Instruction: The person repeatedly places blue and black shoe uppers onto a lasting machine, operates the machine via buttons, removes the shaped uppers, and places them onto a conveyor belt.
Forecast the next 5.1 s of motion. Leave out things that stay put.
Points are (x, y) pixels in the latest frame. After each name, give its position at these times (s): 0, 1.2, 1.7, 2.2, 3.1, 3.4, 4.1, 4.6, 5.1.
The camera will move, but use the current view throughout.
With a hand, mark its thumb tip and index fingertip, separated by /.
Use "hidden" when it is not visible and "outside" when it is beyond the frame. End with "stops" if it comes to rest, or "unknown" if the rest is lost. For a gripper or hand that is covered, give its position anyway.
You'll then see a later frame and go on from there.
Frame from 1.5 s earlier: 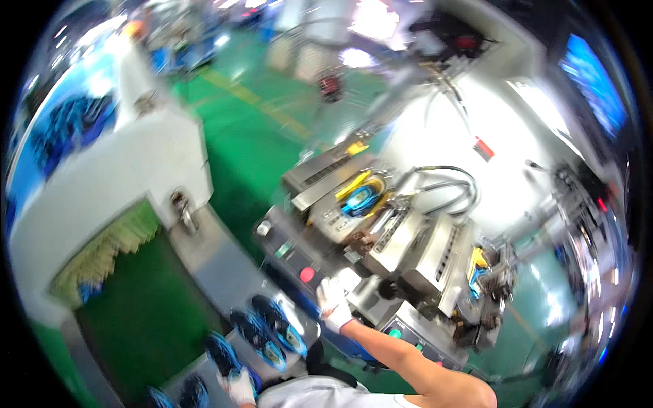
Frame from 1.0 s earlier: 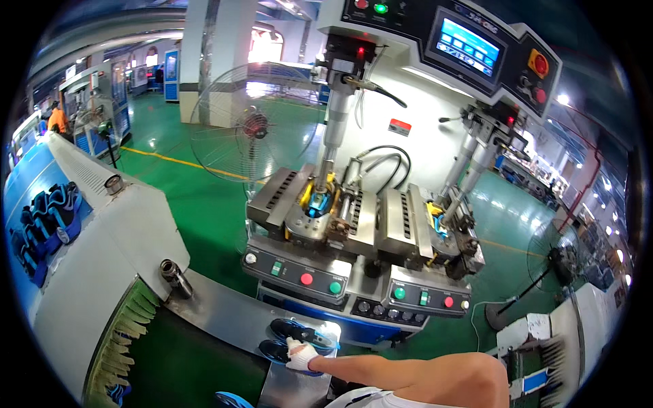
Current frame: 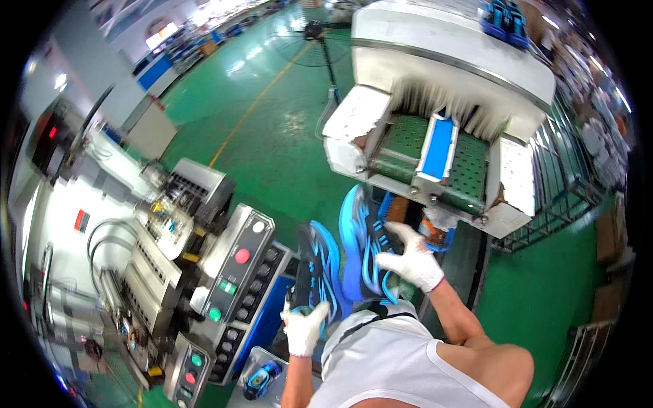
black and blue sneaker: (319, 270) hidden hidden (418, 104) stops
black and blue sneaker: (365, 245) hidden hidden (471, 125) stops
black and blue sneaker: (165, 224) (165, 224) (165, 224) (165, 224) (165, 224) (188, 216) (190, 288) (277, 405) (264, 385)
black and blue sneaker: outside outside outside outside (270, 252) (303, 231) (193, 210) (204, 199) (200, 196)
left hand: (327, 305)/(302, 292) outside outside unknown
right hand: (379, 260)/(391, 224) (314, 308)/(301, 296) (314, 328)/(306, 308) (303, 377)/(297, 365) (288, 262)/(286, 258) (320, 237)/(323, 236) (195, 209)/(199, 207) (200, 202)/(210, 196) (193, 204)/(198, 195)

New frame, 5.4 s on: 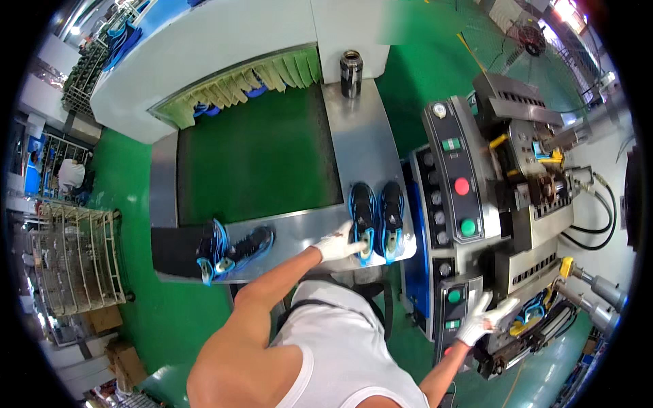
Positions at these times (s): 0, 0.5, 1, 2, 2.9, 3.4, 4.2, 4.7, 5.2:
black and blue sneaker: (543, 153) (543, 153) (543, 153) (543, 153) (540, 158) (371, 160) (313, 218) (305, 224) (309, 215)
black and blue sneaker: (362, 216) (365, 218) (365, 218) (365, 218) (365, 218) (365, 218) (365, 218) (370, 216) (340, 262)
black and blue sneaker: (255, 92) (265, 95) (275, 98) (437, 248) (489, 295) (522, 158) (538, 153) stops
right hand: (491, 291)/(517, 296) (419, 315)/(449, 322) (371, 344)/(389, 357) (440, 285)/(436, 254) (469, 328)/(473, 319) (530, 154)/(530, 155) (487, 184)/(508, 169) (369, 235)/(392, 209) (338, 280)/(366, 275)

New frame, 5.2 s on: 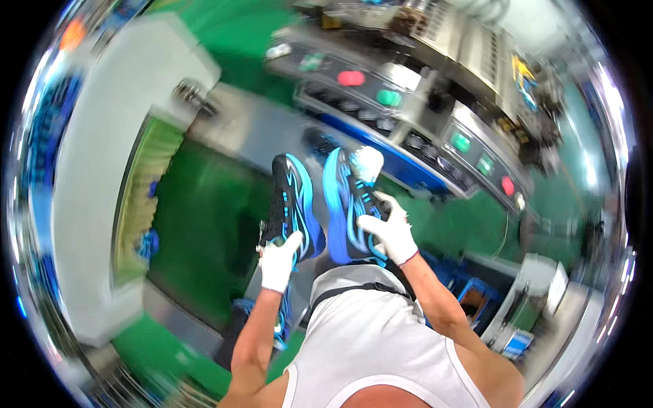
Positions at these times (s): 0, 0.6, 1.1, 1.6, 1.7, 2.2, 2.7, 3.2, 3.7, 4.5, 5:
black and blue sneaker: (293, 207) (544, 308) (557, 315) hidden hidden hidden hidden (554, 321) (554, 321) (554, 321) hidden
black and blue sneaker: (352, 209) (512, 354) (524, 353) hidden hidden hidden hidden (528, 361) (528, 361) (528, 361) hidden
black and blue sneaker: (527, 90) (527, 90) (527, 90) (527, 90) (527, 90) (527, 90) (527, 90) (527, 90) (527, 90) (502, 104) (319, 179)
black and blue sneaker: (147, 243) (147, 243) (147, 243) (147, 243) (147, 243) (159, 233) (187, 246) (402, 175) (539, 198) (544, 104) (513, 89)
left hand: (307, 235)/(290, 237) (526, 311)/(532, 290) (545, 322)/(555, 306) (249, 189)/(244, 189) (200, 211)/(195, 213) (158, 238)/(147, 246) (192, 256)/(185, 254) (395, 162)/(397, 138) (528, 96)/(518, 77) (479, 111)/(473, 97) (323, 191)/(296, 186)
right hand: (366, 221)/(380, 195) (510, 360)/(507, 369) (535, 352)/(533, 364) (449, 228)/(456, 216) (439, 217)/(447, 206) (451, 227)/(461, 217) (342, 217)/(348, 194) (385, 190)/(390, 169) (526, 226)/(522, 218) (545, 112)/(542, 110) (509, 85)/(513, 90)

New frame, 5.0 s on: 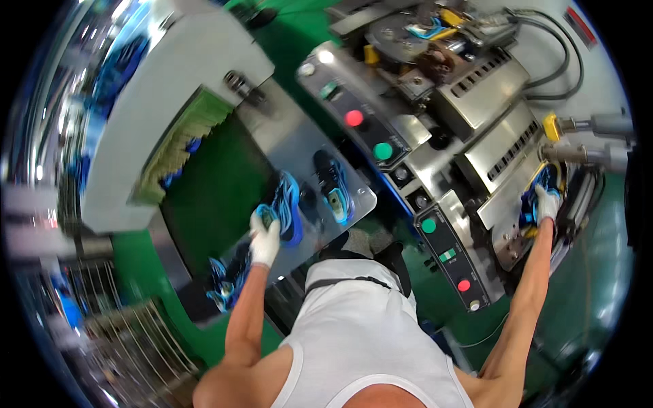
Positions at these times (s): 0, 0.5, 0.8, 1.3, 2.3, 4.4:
black and blue sneaker: (283, 209) (318, 191) (314, 196) stops
black and blue sneaker: (425, 29) (425, 29) (425, 29) (425, 29) (425, 29) (261, 205)
black and blue sneaker: (541, 194) (557, 197) stops
black and blue sneaker: (193, 146) (193, 146) (193, 146) (204, 150) (400, 173) (438, 65)
left hand: (282, 220)/(267, 206) (323, 217)/(316, 202) (208, 140)/(205, 131) (209, 146)/(200, 141) (341, 133)/(343, 105) (263, 219)/(246, 213)
right hand: (538, 187)/(541, 194) (429, 228)/(452, 201) (426, 266)/(454, 244) (386, 316)/(404, 317) (421, 223)/(412, 182) (434, 54)/(440, 59)

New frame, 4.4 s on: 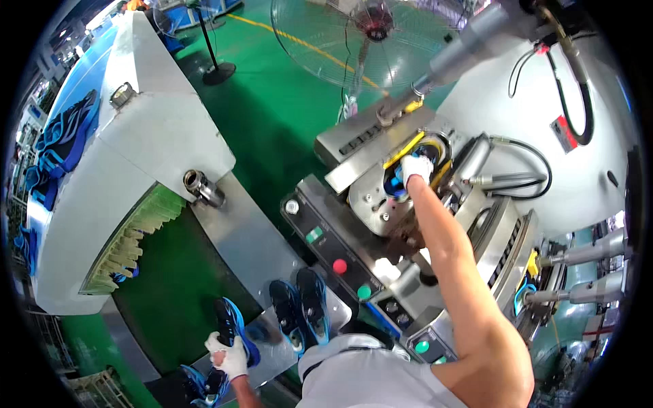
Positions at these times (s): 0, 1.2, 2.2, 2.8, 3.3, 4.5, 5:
black and blue sneaker: (287, 314) (282, 304) outside outside hidden hidden outside
black and blue sneaker: (235, 328) (221, 321) outside outside stops
black and blue sneaker: (408, 169) (421, 165) stops
black and blue sneaker: (124, 275) (124, 275) (124, 275) (124, 275) (124, 275) (141, 298) (340, 366)
left hand: (238, 340)/(218, 334) (224, 347)/(208, 341) outside outside (292, 346)/(287, 338) (146, 302)/(141, 297) (334, 375)/(342, 359)
right hand: (407, 159)/(411, 163) (281, 324)/(291, 303) outside outside outside/(395, 396) (324, 367)/(331, 350) (332, 374)/(343, 353)

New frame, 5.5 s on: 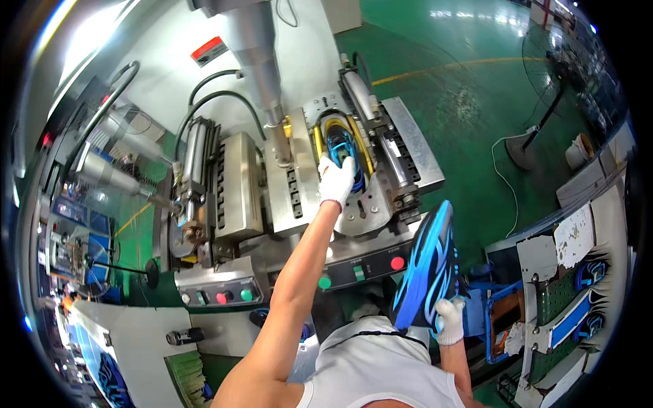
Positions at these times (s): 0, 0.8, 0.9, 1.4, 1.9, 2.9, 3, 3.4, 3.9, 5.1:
black and blue sneaker: (342, 153) (289, 296) (282, 341) (271, 344) stops
black and blue sneaker: (184, 213) (184, 213) (184, 213) (184, 213) (184, 213) (184, 213) (184, 213) (184, 213) (184, 213) (180, 296)
black and blue sneaker: (428, 270) (346, 153) (343, 143) (337, 139) (357, 130) stops
black and blue sneaker: (208, 392) (208, 392) (208, 392) (208, 392) (208, 392) (251, 382) (248, 377) (249, 336) (251, 258) (177, 245)
left hand: (347, 163)/(319, 154) (277, 332)/(268, 311) (276, 366)/(265, 351) (294, 341)/(281, 353) (239, 371)/(228, 369) (262, 380)/(259, 378) (262, 382)/(255, 373) (236, 326)/(224, 313) (195, 259)/(190, 247) (195, 313)/(177, 308)
right hand: (436, 303)/(444, 312) (347, 155)/(357, 152) (341, 155)/(354, 151) (321, 176)/(324, 151) (343, 271)/(327, 245) (325, 340)/(326, 319) (301, 345)/(304, 329) (277, 317)/(269, 307) (303, 268)/(288, 257) (203, 235)/(206, 232)

